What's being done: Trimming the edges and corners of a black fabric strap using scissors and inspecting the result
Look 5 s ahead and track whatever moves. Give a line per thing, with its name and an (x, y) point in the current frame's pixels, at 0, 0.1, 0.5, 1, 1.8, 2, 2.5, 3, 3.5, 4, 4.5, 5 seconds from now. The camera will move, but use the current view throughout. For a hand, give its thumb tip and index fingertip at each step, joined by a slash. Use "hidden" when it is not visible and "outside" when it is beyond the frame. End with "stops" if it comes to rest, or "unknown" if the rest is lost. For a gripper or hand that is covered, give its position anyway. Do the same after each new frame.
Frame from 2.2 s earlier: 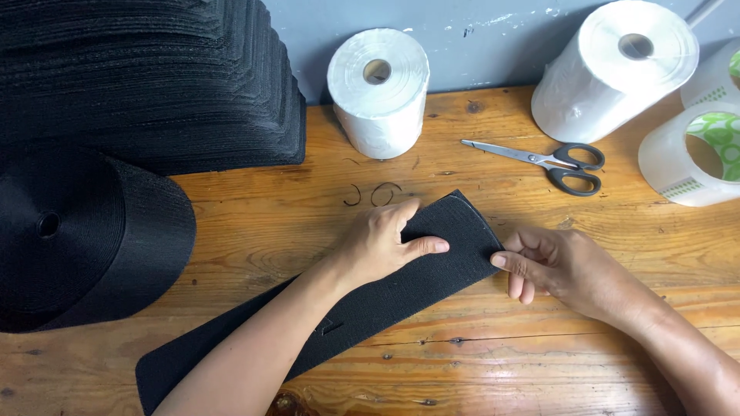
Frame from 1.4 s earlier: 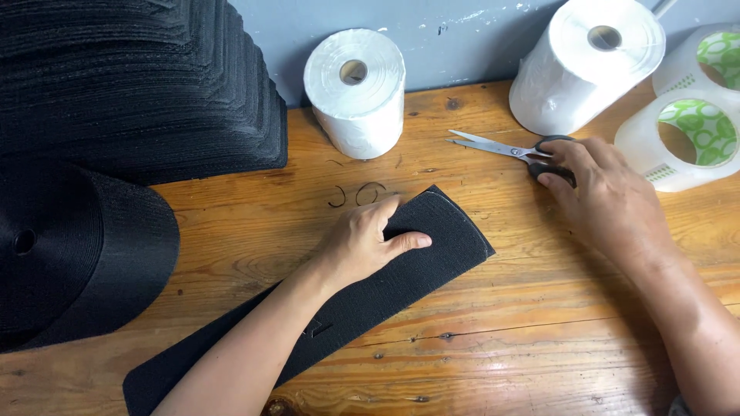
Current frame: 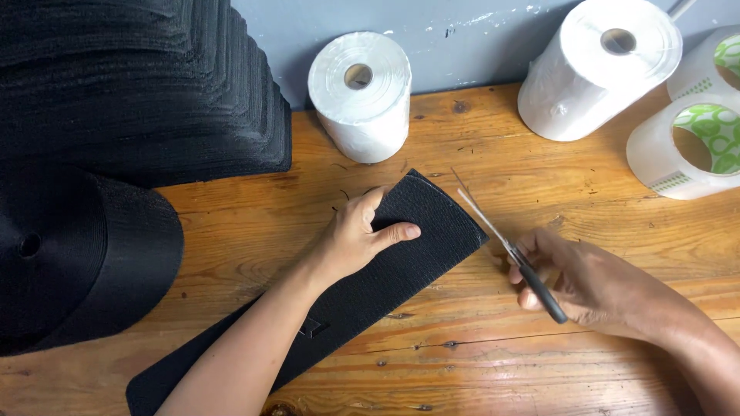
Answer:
right hand: (519, 297)/(520, 277) (518, 308)/(523, 284) (522, 311)/(532, 294) (527, 310)/(537, 295) (519, 310)/(537, 285) (519, 306)/(532, 283) (519, 310)/(536, 281) (517, 309)/(538, 284) (513, 311)/(533, 277) (513, 311)/(541, 282) (510, 310)/(542, 278) (509, 308)/(550, 279)

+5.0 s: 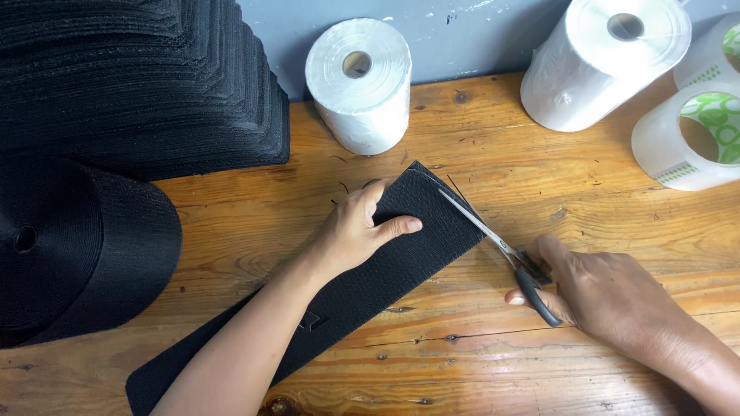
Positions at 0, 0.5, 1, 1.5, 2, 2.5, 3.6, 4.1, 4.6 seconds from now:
left hand: (418, 221)/(409, 187) (417, 220)/(408, 187) (417, 221)/(409, 185) (418, 221)/(410, 186) (418, 221)/(407, 190) (418, 221)/(407, 193) (419, 222)/(393, 210) (419, 222)/(404, 199) (419, 221)/(390, 211)
right hand: (511, 300)/(552, 271) (511, 298)/(548, 272) (510, 299)/(548, 269) (509, 297)/(549, 267) (507, 303)/(543, 270) (507, 297)/(541, 270) (504, 290)/(535, 280) stops

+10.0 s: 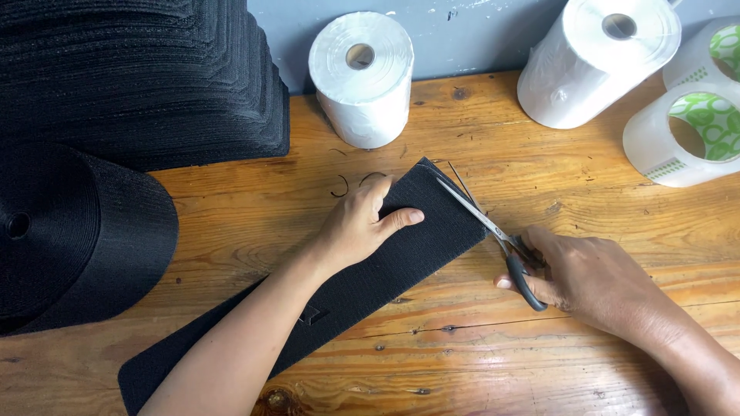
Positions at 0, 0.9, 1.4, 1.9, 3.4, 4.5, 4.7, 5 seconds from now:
left hand: (418, 212)/(388, 206) (421, 217)/(386, 210) (421, 216)/(386, 211) (421, 215)/(387, 211) (423, 219)/(392, 213) (423, 219)/(398, 209) (423, 219)/(398, 209) (423, 219)/(405, 202)

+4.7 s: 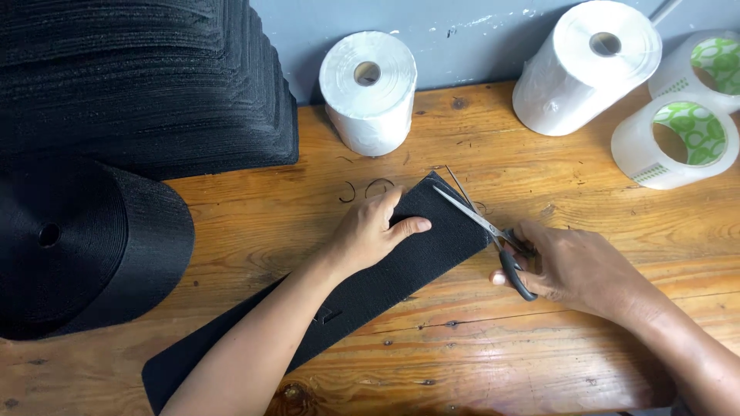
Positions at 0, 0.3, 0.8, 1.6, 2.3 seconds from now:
black-handled scissors: (498, 233) (498, 234) (498, 234) (498, 235) (539, 233)
left hand: (426, 222)/(402, 213) (426, 222)/(409, 206) (428, 220)/(412, 203) (432, 227)/(419, 204) (430, 226)/(421, 197)
right hand: (494, 280)/(523, 258) (493, 279)/(528, 259) (494, 276)/(529, 262) (493, 273)/(527, 261) (561, 270)/(530, 259)

